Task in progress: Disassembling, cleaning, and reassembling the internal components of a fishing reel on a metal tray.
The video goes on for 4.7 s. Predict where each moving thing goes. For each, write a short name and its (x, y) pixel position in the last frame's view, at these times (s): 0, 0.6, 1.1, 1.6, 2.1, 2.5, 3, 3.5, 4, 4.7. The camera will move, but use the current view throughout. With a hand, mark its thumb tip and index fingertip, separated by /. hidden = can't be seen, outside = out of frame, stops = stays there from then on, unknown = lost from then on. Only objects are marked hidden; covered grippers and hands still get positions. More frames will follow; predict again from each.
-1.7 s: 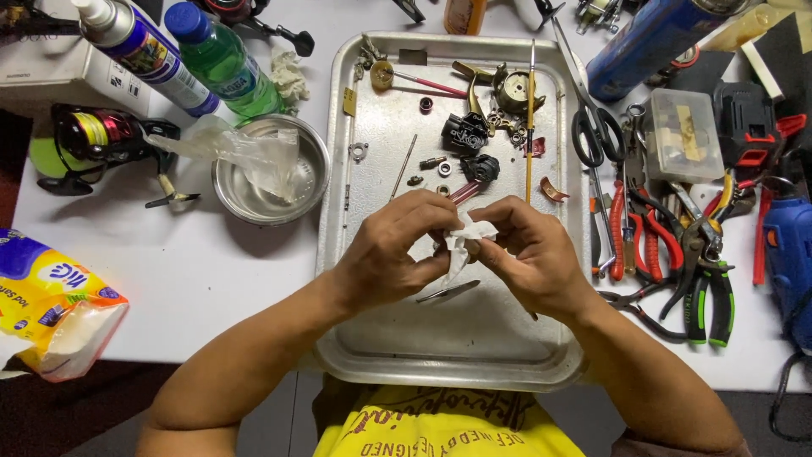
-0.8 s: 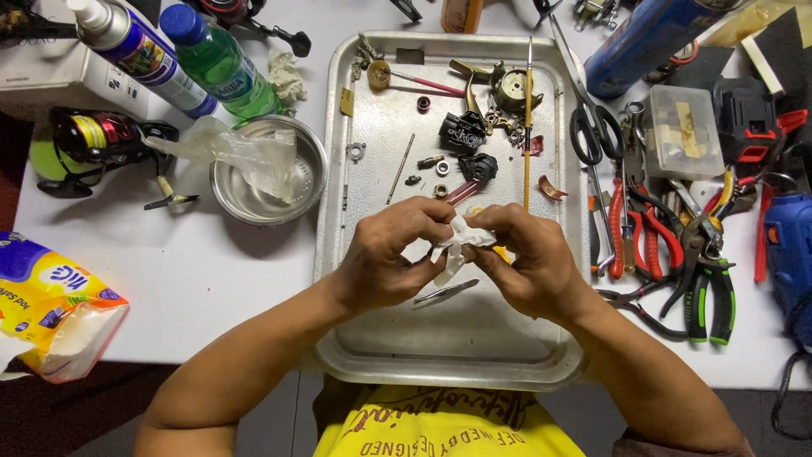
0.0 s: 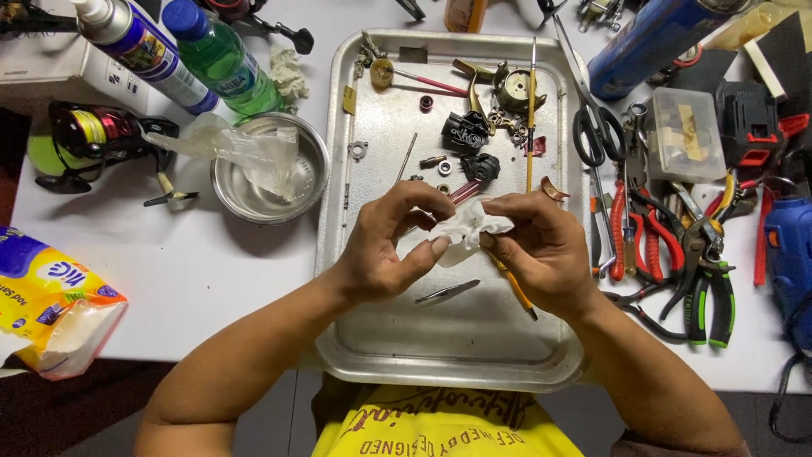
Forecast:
white tissue: (468, 230) (468, 237) (471, 230) (468, 243) (466, 233) (476, 235) (465, 230) (484, 223) (466, 215) (465, 211)
small metal drive gear with shaft: hidden hidden hidden hidden hidden hidden hidden (473, 251) (467, 243) (459, 233)
left hand: (447, 241)/(452, 209) (453, 229)/(454, 227) (435, 214)/(451, 200) (461, 241)/(458, 250) (455, 227)/(456, 233) (451, 224)/(462, 242) (457, 227)/(449, 241) (465, 245)/(456, 256) (448, 216)/(455, 234) (455, 228)/(465, 229)
right hand: (489, 239)/(492, 209) (478, 244)/(477, 222) (491, 227)/(483, 202) (486, 251)/(482, 231) (474, 241)/(474, 216) (492, 227)/(485, 208) (474, 241)/(476, 229) (502, 217)/(499, 209) (481, 247)/(475, 205) (477, 234)/(478, 225)

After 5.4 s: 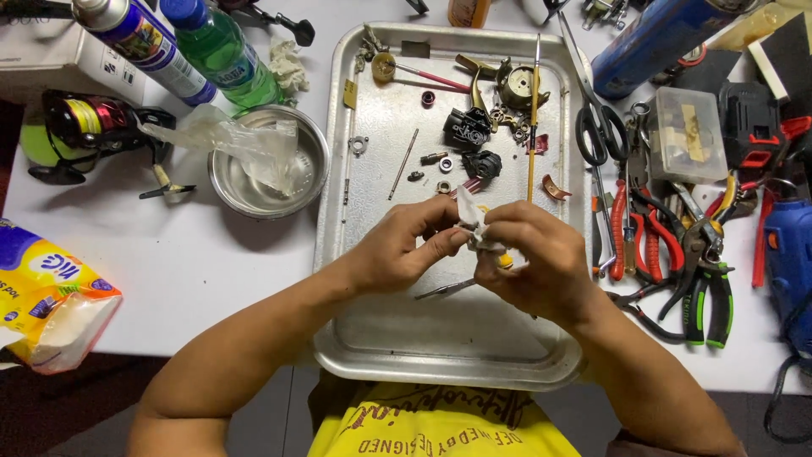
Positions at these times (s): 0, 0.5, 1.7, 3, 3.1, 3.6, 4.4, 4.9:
small metal drive gear with shaft: (467, 232) (466, 232) (462, 231) (466, 222) (467, 221) (479, 220) (477, 212) (474, 210)
left hand: (469, 230)/(464, 238) (469, 237)/(469, 242) (453, 224)/(452, 240) (462, 224)/(459, 223) (465, 224)/(459, 222) (464, 230)/(459, 227) (462, 230)/(462, 210) (451, 207)/(456, 199)
right hand: (474, 239)/(479, 238) (476, 245)/(481, 244) (500, 234)/(492, 213) (477, 234)/(483, 208) (477, 238)/(485, 210) (494, 225)/(500, 203) (483, 220)/(479, 202) (483, 223)/(493, 204)

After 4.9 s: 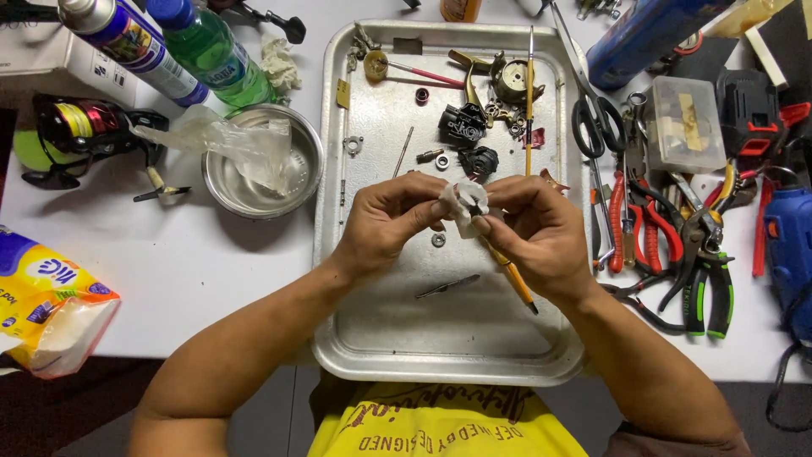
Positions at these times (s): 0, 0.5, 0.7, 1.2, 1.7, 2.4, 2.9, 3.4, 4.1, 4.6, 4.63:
white tissue: (464, 206) (475, 202) (466, 205) (462, 211) (450, 213) (457, 206) (450, 227) (445, 222) (459, 244) (489, 203) (492, 204)
small metal drive gear with shaft: (471, 207) (481, 198) (475, 202) (465, 216) (453, 224) (471, 201) (465, 208) (458, 203) (467, 216) (453, 206) (453, 205)
left hand: (448, 204)/(452, 196) (450, 226)/(453, 217) (461, 226)/(449, 196) (456, 222)/(458, 188) (441, 225)/(440, 211) (441, 214)/(433, 163) (464, 226)/(464, 187) (458, 219)/(458, 184) (459, 230)/(464, 195) (457, 226)/(455, 187) (457, 225)/(455, 189)
right hand: (481, 220)/(490, 200) (496, 204)/(504, 185) (493, 206)/(494, 189) (480, 214)/(473, 196) (474, 223)/(470, 207) (494, 195)/(483, 188) (486, 204)/(477, 193) (470, 224)/(467, 198) (485, 218)/(470, 208) (496, 202)/(496, 185) (494, 204)/(492, 188)

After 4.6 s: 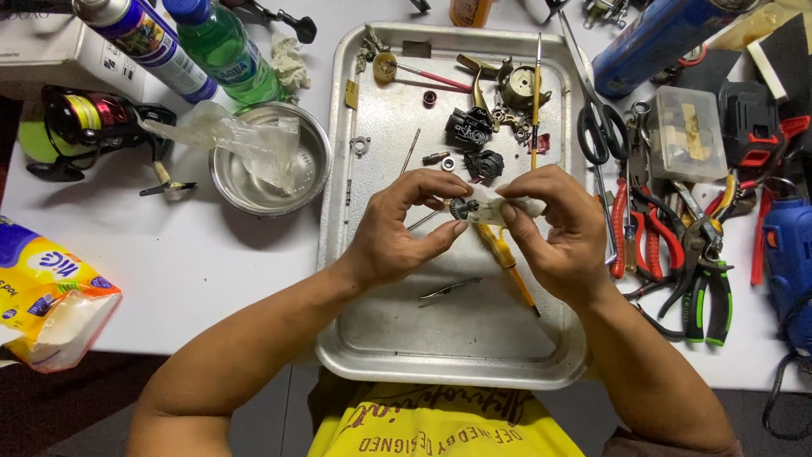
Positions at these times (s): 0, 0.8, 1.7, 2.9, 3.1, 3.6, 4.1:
white tissue: (500, 207) (494, 220) (496, 226) (479, 228) (478, 222) (486, 240) (485, 236)
small metal drive gear with shaft: (462, 207) (472, 222) stops
left hand: (465, 226)/(464, 190) (469, 238)/(475, 201) (470, 236)/(479, 203) (472, 229)/(474, 203) (468, 226)/(473, 208) (471, 237)/(474, 202) (469, 234)/(472, 213)
right hand: (502, 207)/(501, 191) (504, 209)/(501, 196) (502, 224)/(496, 206) (478, 225)/(469, 221) (477, 228)/(472, 232) (479, 226)/(475, 214) (480, 230)/(469, 229)

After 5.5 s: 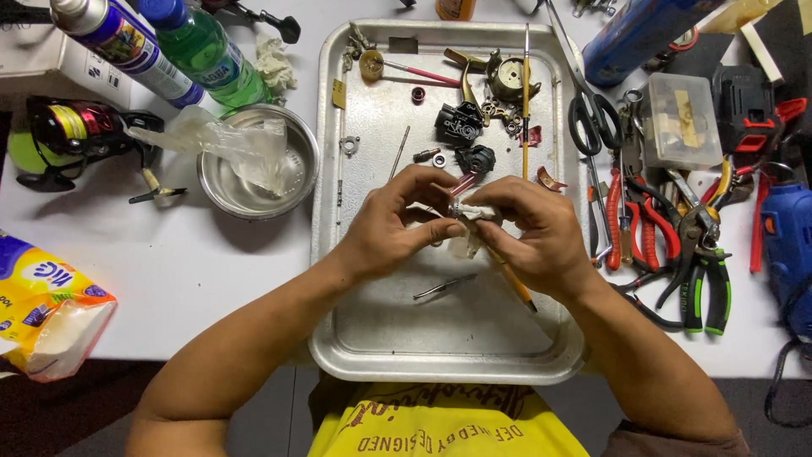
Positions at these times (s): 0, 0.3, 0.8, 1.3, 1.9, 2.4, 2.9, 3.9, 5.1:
white tissue: (472, 228) (469, 238) (474, 233) (488, 228) (506, 234) (506, 245) (514, 249) (515, 246) (510, 243)
small metal drive gear with shaft: (457, 209) (455, 216) (459, 222) (461, 215) (460, 221) (460, 243) (460, 245) (460, 235) (462, 234)
left hand: (464, 226)/(457, 179) (459, 230)/(459, 199) (458, 229)/(458, 217) (454, 229)/(459, 198) (455, 228)/(464, 201) (453, 255)/(460, 227) (454, 264)/(455, 229) (463, 258)/(462, 224) (462, 255)/(458, 218)
right hand: (475, 220)/(467, 202) (475, 219)/(468, 206) (473, 228)/(459, 231) (495, 196)/(485, 185) (468, 232)/(468, 210) (467, 240)/(467, 226) (473, 244)/(466, 232) (481, 240)/(470, 228) (475, 238)/(466, 225)

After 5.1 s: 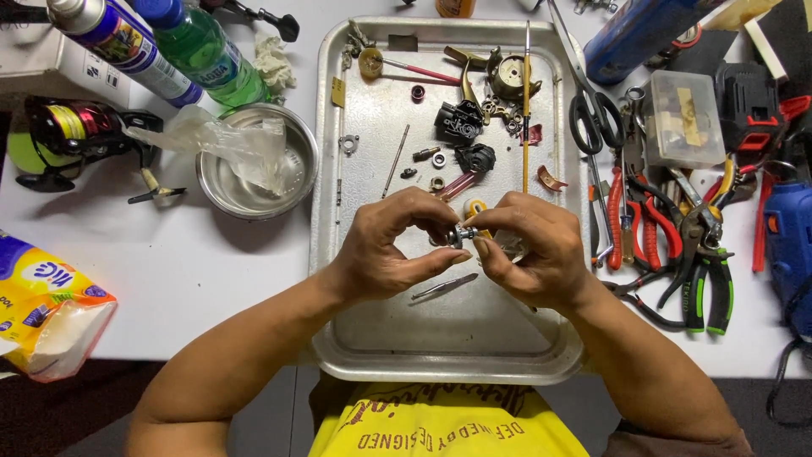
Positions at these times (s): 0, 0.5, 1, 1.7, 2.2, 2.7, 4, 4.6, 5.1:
white tissue: (510, 242) (507, 220) (480, 218) (504, 189) (479, 209) (440, 235) (705, 132) (654, 145) (654, 145)
small metal drive gear with shaft: (461, 235) (458, 225) (454, 221) (443, 242) (444, 268) stops
left hand: (461, 255)/(457, 218) (458, 246)/(453, 208) (456, 238)/(453, 207) (447, 255)/(452, 228) (453, 279)/(443, 231) (441, 224)/(446, 216) (416, 171)/(407, 148) (427, 171)/(416, 151) (425, 161)/(411, 147)
right hand: (475, 238)/(465, 225) (514, 223)/(493, 194) (467, 229)/(461, 220) (516, 177)/(523, 157) (492, 187)/(496, 176) (467, 229)/(467, 204) (749, 138)/(728, 111) (638, 136)/(643, 104) (582, 155)/(588, 125)

